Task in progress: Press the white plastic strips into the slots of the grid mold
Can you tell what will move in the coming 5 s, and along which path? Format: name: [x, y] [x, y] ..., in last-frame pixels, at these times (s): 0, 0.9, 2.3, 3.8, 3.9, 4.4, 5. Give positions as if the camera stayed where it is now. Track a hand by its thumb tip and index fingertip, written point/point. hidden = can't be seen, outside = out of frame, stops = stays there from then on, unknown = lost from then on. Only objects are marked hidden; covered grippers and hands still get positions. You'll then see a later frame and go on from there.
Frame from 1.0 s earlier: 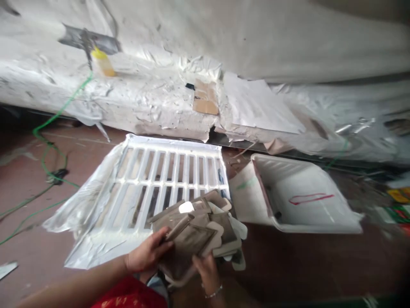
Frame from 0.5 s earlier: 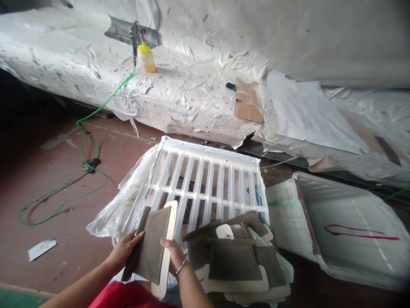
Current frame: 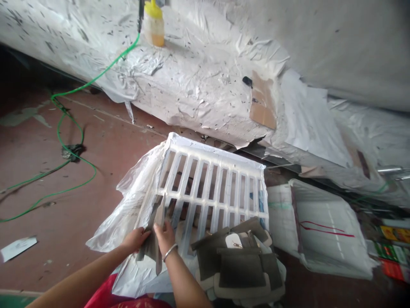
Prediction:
white plastic strip with gray fabric: [156, 233] [148, 218] [149, 221] [152, 222] stops
white plastic strip with gray fabric: [242, 272] [242, 272] [242, 272] [176, 251] [174, 242] [170, 220] [163, 226]
left hand: [153, 232]/[146, 236] [149, 212]/[140, 219] [152, 224]/[159, 213] [171, 237]/[169, 240] [169, 234]/[164, 237] [166, 211]/[164, 214] [166, 215]/[158, 223]

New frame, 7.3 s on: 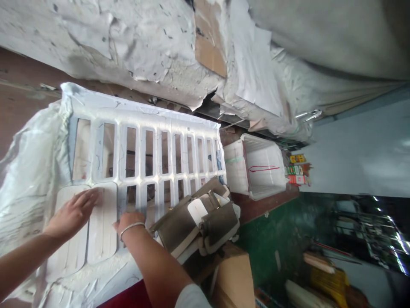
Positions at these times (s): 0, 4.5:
white plastic strip with gray fabric: [103, 222] [101, 213]
white plastic strip with gray fabric: [220, 227] [128, 217]
left hand: [93, 206]/[102, 194] [123, 239]/[124, 218]
right hand: [110, 227]/[122, 225] [152, 205]/[153, 204]

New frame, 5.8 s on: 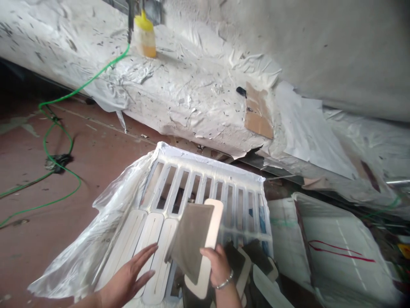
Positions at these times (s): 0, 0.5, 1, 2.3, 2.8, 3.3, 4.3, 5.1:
white plastic strip with gray fabric: [197, 244] [156, 199] [151, 174] [149, 181] stops
white plastic strip with gray fabric: hidden hidden hidden hidden [230, 278] [227, 276] [171, 194] [160, 185]
left hand: [147, 272]/[155, 248] [151, 193]/[153, 190] [152, 169]/[148, 174] [150, 179]/[154, 173] unknown

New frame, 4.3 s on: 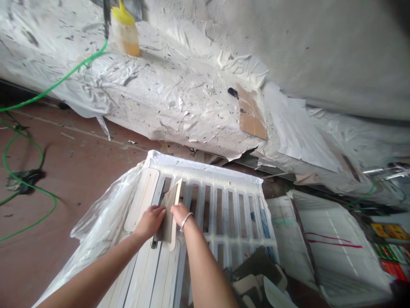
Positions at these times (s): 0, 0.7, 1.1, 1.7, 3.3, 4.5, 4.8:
white plastic strip with gray fabric: [168, 214] [154, 204] [159, 204] [159, 202] [157, 197] stops
white plastic strip with gray fabric: hidden hidden hidden hidden outside [192, 297] [185, 287]
left hand: [165, 209]/[165, 210] [154, 192]/[152, 197] [155, 193]/[152, 199] [156, 196]/[157, 189] unknown

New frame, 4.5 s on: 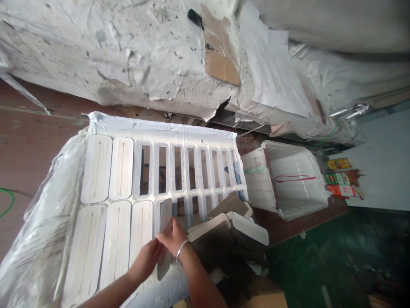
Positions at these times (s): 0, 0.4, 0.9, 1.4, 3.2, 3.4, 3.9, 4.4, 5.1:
white plastic strip with gray fabric: [165, 238] [162, 232] [162, 232] [163, 235] [160, 224] stops
white plastic strip with gray fabric: hidden hidden hidden hidden [136, 174] [144, 166] [142, 169] stops
left hand: [165, 240]/[164, 248] [158, 237]/[152, 249] [156, 228]/[158, 216] [164, 248]/[166, 223] [131, 164]/[131, 174] [141, 161]/[139, 170] [136, 167]/[133, 175] [138, 166]/[133, 174] [137, 165]/[133, 162]
right hand: [157, 236]/[165, 222] [168, 229]/[170, 227] [168, 229]/[170, 228] [185, 231]/[187, 226] [150, 196]/[142, 186] [158, 177]/[151, 176] [146, 175]/[148, 178] stops

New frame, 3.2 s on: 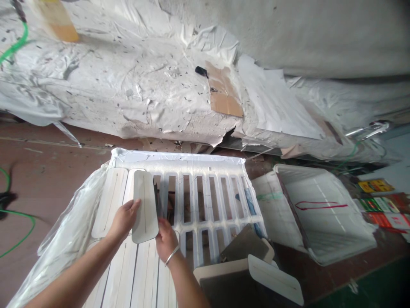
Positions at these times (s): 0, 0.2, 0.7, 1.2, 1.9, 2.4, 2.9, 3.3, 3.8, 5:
white plastic strip with gray fabric: [145, 206] [153, 197] stops
white plastic strip with gray fabric: [275, 279] [275, 279] [275, 279] [275, 279] [275, 279] [275, 279] [271, 277] [268, 269] [230, 235] [169, 199]
left hand: [141, 198]/[140, 208] [151, 194]/[149, 203] [146, 199]/[142, 207] [147, 198]/[142, 207] [147, 197]/[144, 194] unknown
right hand: [157, 233]/[150, 221] [165, 210]/[159, 208] [154, 207]/[156, 210] [156, 205]/[157, 211] [154, 206]/[156, 210] [199, 256]/[199, 249] [283, 300]/[272, 271] [271, 268]/[273, 280] [235, 239]/[230, 232] [174, 193]/[176, 195]

